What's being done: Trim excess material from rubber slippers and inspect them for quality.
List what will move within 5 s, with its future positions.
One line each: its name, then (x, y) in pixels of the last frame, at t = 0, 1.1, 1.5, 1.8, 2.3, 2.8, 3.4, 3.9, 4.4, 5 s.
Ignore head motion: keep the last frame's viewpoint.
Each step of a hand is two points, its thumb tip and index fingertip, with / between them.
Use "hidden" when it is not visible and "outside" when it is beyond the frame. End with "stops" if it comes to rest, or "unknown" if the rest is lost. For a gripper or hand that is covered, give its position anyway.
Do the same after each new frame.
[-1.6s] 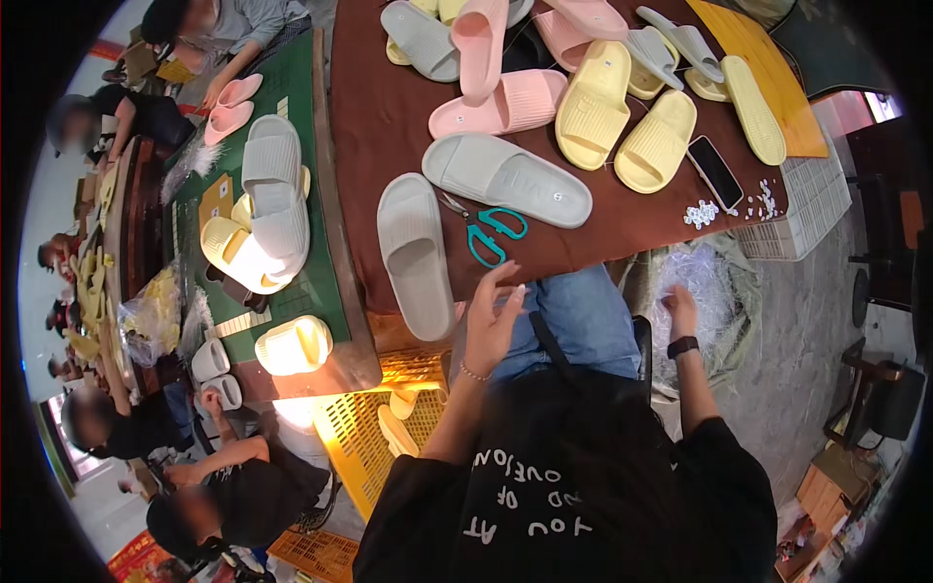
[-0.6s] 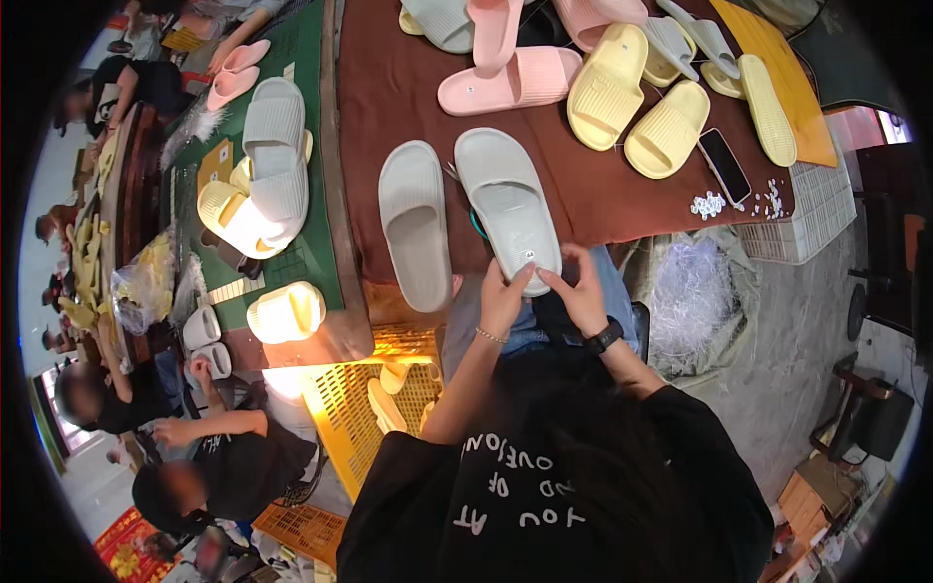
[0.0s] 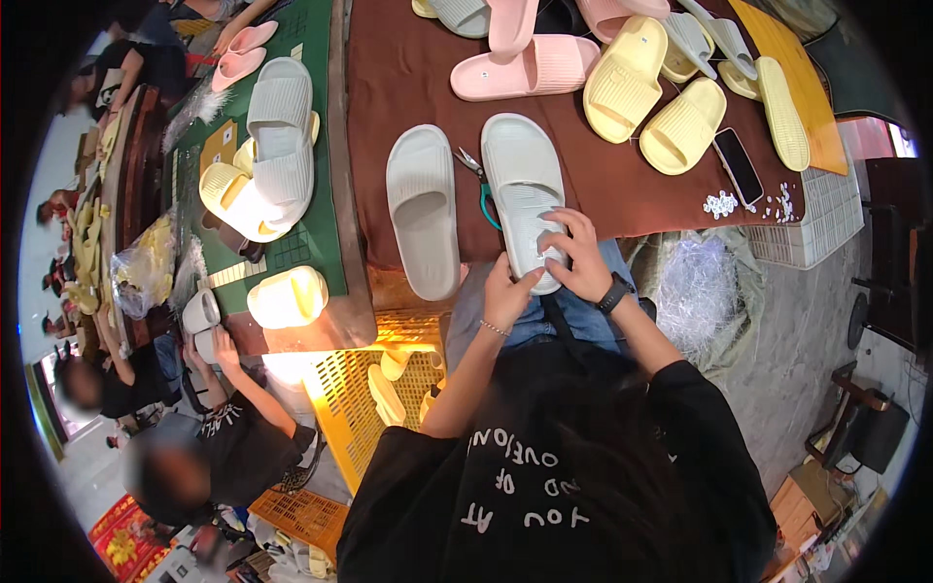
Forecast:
grey slipper: (525, 200) (532, 193) (553, 268) (493, 264) (469, 223) (261, 236) (283, 306) stops
grey slipper: (423, 211) (423, 211) (423, 211) (423, 211) (446, 197) (245, 240) (301, 316) stops
teal-handled scissors: (483, 192) (483, 192) (483, 192) (483, 192) (483, 192) (483, 192) (611, 177) (616, 176) (617, 206) (595, 300)
pink slipper: (526, 69) (526, 69) (526, 69) (526, 69) (526, 69) (526, 69) (526, 69) (529, 78) (467, 198) (601, 233)
pink slipper: (602, 17) (602, 17) (602, 17) (602, 17) (602, 17) (602, 17) (602, 17) (602, 17) (526, 78) (506, 133)
left hand: (540, 268)/(529, 258) (538, 263)/(529, 251) (490, 301)/(493, 277) (382, 278)/(391, 284) (479, 273)/(471, 260) (298, 252)/(304, 248) (444, 116)/(450, 112) (480, 89)/(461, 89) (426, 249)/(433, 250) (534, 202)/(534, 189)
right hand: (552, 261)/(548, 250) (717, 199)/(734, 222) (615, 226)/(619, 197) (575, 278)/(574, 278) (507, 277)/(508, 285) (544, 199)/(543, 180) (597, 204)/(619, 185) (600, 201)/(622, 182) (604, 219)/(622, 209) (626, 284)/(570, 285)

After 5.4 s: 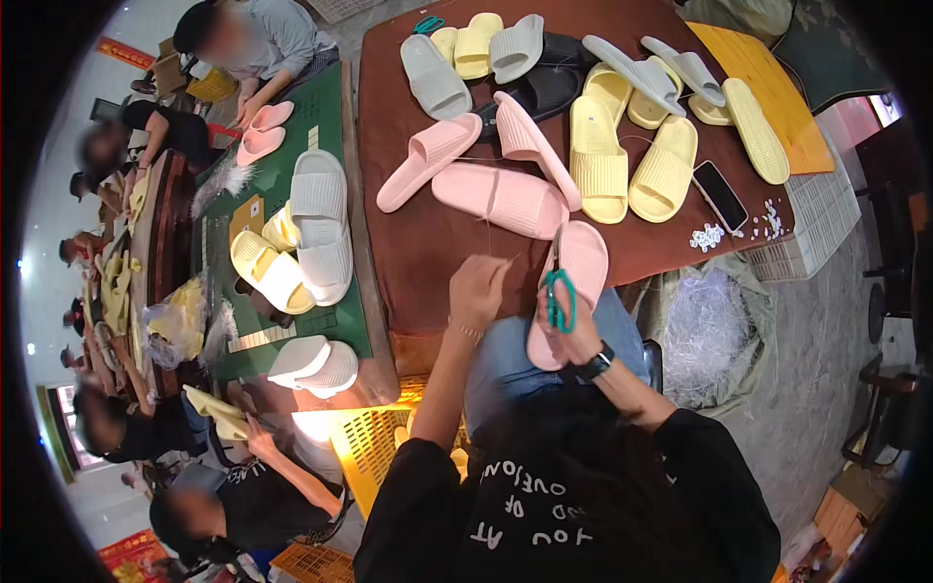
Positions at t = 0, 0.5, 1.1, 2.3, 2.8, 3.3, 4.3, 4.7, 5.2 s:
teal-handled scissors: (558, 287) (650, 216) stops
pink slipper: (570, 291) (570, 291) (567, 297) (561, 295) (562, 295) (574, 293) (669, 245) (567, 231) (397, 254)
pink slipper: (499, 200) (499, 200) (499, 200) (499, 200) (499, 200) (499, 200) (490, 254) (515, 304) (409, 311)
left hand: (505, 271)/(505, 264) (580, 369)/(586, 373) (550, 321)/(538, 327) (556, 320)/(540, 330) (556, 319)/(541, 330) (553, 318)/(538, 329) (478, 258)/(483, 250) (504, 339)/(470, 296) (455, 334)/(389, 323)
right hand: (562, 283)/(538, 294) (614, 269)/(595, 255) (703, 327)/(713, 319) (565, 347)/(565, 335) (566, 344)/(570, 335) (709, 238)/(714, 242) (730, 269)/(732, 254) (617, 187)/(621, 165) (579, 264)/(575, 239)

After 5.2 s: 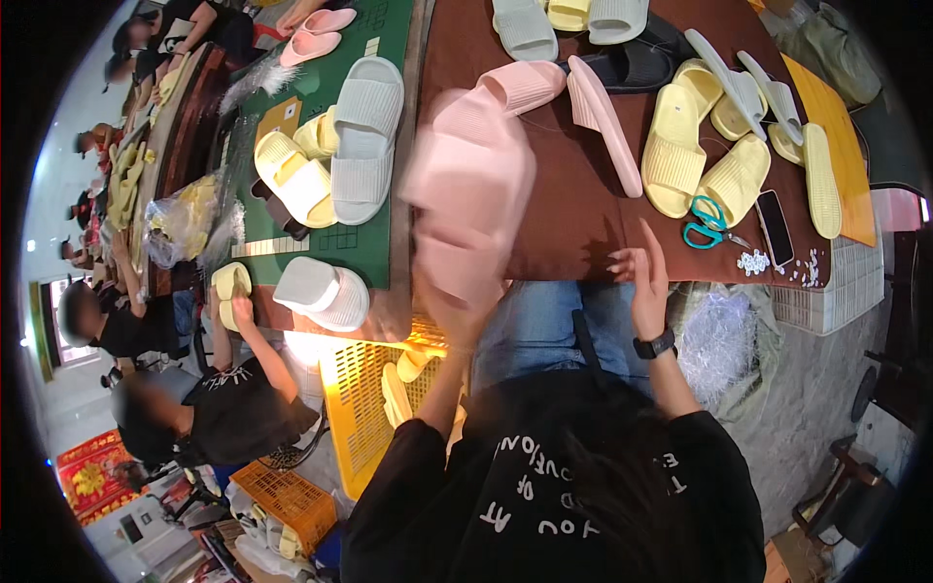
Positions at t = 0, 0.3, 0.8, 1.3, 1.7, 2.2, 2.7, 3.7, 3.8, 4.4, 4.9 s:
teal-handled scissors: (713, 226) (713, 226) (713, 226) (713, 226) (717, 258) (604, 306) (657, 166) (649, 162) stops
pink slipper: (469, 182) (285, 148) (303, 112) stops
pink slipper: (461, 248) (289, 167) (311, 122) stops
pink slipper: (604, 124) (604, 124) (629, 126) (642, 232) (642, 232) (642, 232) (642, 232) (611, 237) (594, 236) (605, 236) (601, 244)
pink slipper: (513, 87) (513, 87) (513, 87) (513, 87) (560, 170) (535, 171) stops
left hand: (493, 283)/(426, 254) (326, 179)/(276, 197) (452, 165)/(426, 130) (565, 187)/(551, 166) (596, 235)/(586, 237) (540, 205)/(534, 208) (572, 302)/(566, 307) (581, 297)/(555, 294) (577, 296)/(552, 294) (570, 285)/(548, 293) (576, 286)/(554, 303)
right hand: (643, 249)/(642, 223) (659, 259)/(660, 243) (613, 175)/(628, 165) (676, 238)/(694, 234) (698, 266)/(723, 268) (606, 313)/(577, 311) (639, 175)/(634, 177) (707, 338)/(720, 333) (691, 331)/(704, 322) (593, 294)/(593, 277) (590, 300)/(595, 282)

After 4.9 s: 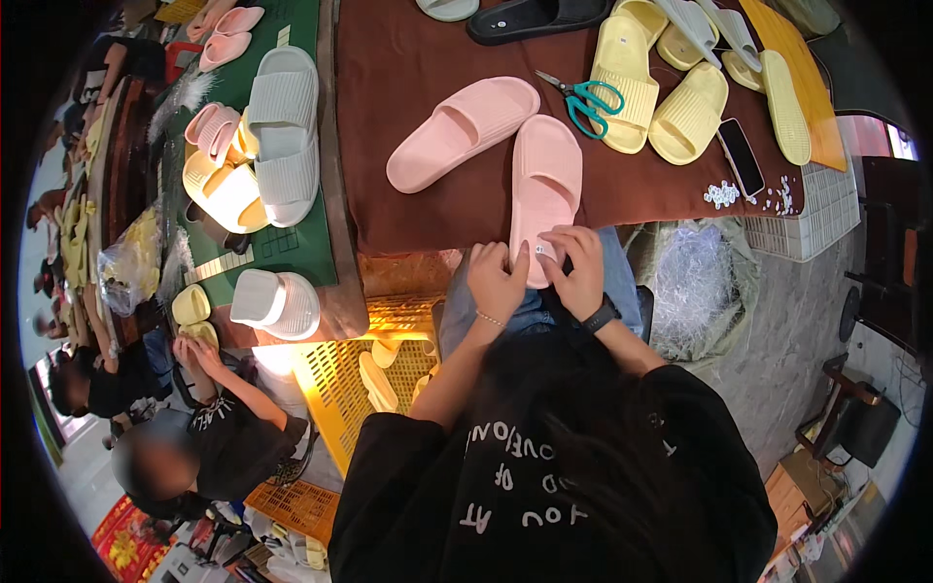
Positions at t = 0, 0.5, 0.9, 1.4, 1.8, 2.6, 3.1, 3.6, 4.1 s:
pink slipper: (545, 198) (556, 202) (565, 195) (563, 196) (563, 197) (562, 196) (559, 195) (556, 204) (531, 181)
left hand: (528, 246)/(508, 267) (563, 253)/(551, 274) (574, 248)/(567, 273) (577, 251)/(574, 268) (577, 251)/(573, 272) (577, 250)/(572, 272) (578, 251)/(570, 261) (516, 234)/(510, 224) (497, 209)/(488, 194)
right hand: (545, 258)/(547, 239) (577, 258)/(583, 241) (599, 265)/(606, 246) (593, 252)/(600, 241) (592, 248)/(600, 238) (597, 259)/(603, 250) (708, 189)/(713, 202) (680, 195)/(696, 189) (621, 180)/(610, 199)

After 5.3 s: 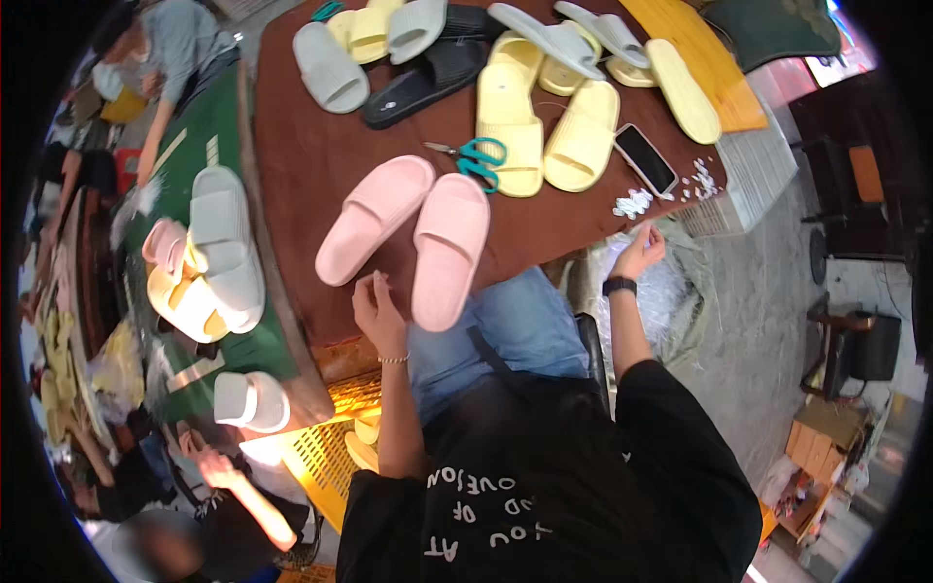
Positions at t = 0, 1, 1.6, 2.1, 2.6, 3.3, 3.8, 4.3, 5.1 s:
teal-handled scissors: (472, 157) (472, 157) (472, 157) (453, 184) (542, 287) (479, 329) (422, 263) (511, 168) (511, 168)
pink slipper: (449, 251) (530, 204) (403, 273) (238, 362) (249, 375) stops
pink slipper: (375, 219) (392, 311) (402, 335) (247, 372) (260, 384) stops
yellow slipper: (509, 128) (509, 128) (509, 128) (509, 128) (515, 135) (350, 280) stops
left hand: (388, 271)/(388, 270) (388, 310)/(377, 312) (437, 354)/(373, 335) (280, 370)/(246, 404) (507, 152)/(497, 132) (364, 276)/(349, 261) (368, 253)/(366, 251) (352, 301)/(357, 295) (369, 284)/(351, 266)
right hand: (639, 221)/(645, 225) (600, 162)/(589, 153) (435, 209)/(433, 191) (468, 200)/(465, 182) (521, 306)/(536, 286) (487, 321)/(463, 332) (412, 245)/(406, 274) (465, 249)/(461, 210) (607, 289)/(593, 285)

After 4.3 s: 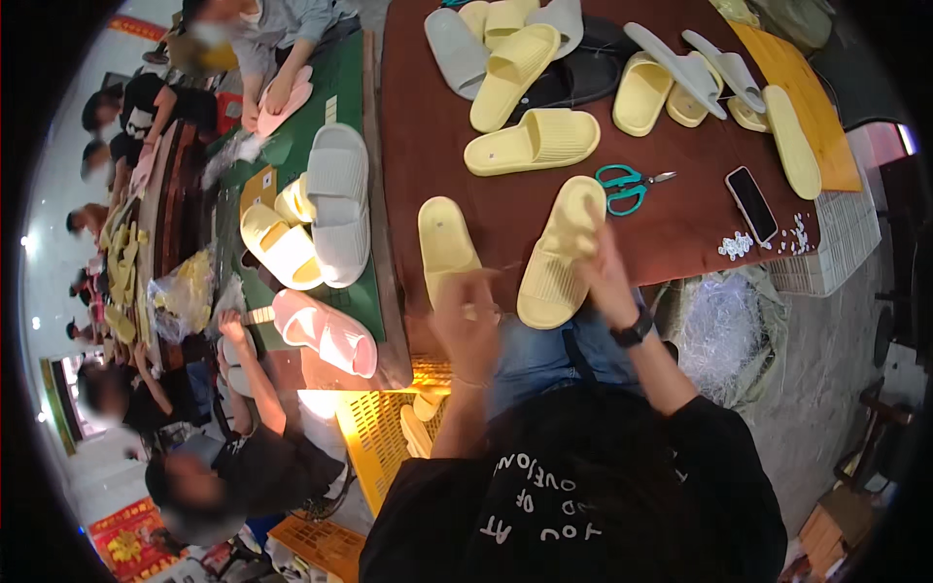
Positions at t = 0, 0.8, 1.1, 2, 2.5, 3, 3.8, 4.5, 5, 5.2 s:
yellow slipper: (450, 259) (450, 259) (453, 265) (550, 343) (555, 343) (562, 346) (566, 348) (561, 343) (450, 295) (434, 285)
left hand: (470, 282)/(475, 277) (485, 269)/(471, 248) (432, 245)/(415, 240) (545, 333)/(536, 313) (557, 335)/(550, 314) (558, 334)/(551, 314) (566, 332)/(558, 312) (533, 415)/(529, 355) (412, 348)/(399, 332) (394, 341)/(391, 329)
right hand: (581, 256)/(583, 217) (699, 321)/(687, 316) (758, 339)/(755, 341) (573, 311)/(566, 297) (577, 315)/(582, 295) (593, 347)/(601, 336) (590, 347)/(599, 338) (734, 241)/(744, 258) (574, 311)/(589, 295) (567, 310)/(577, 295)

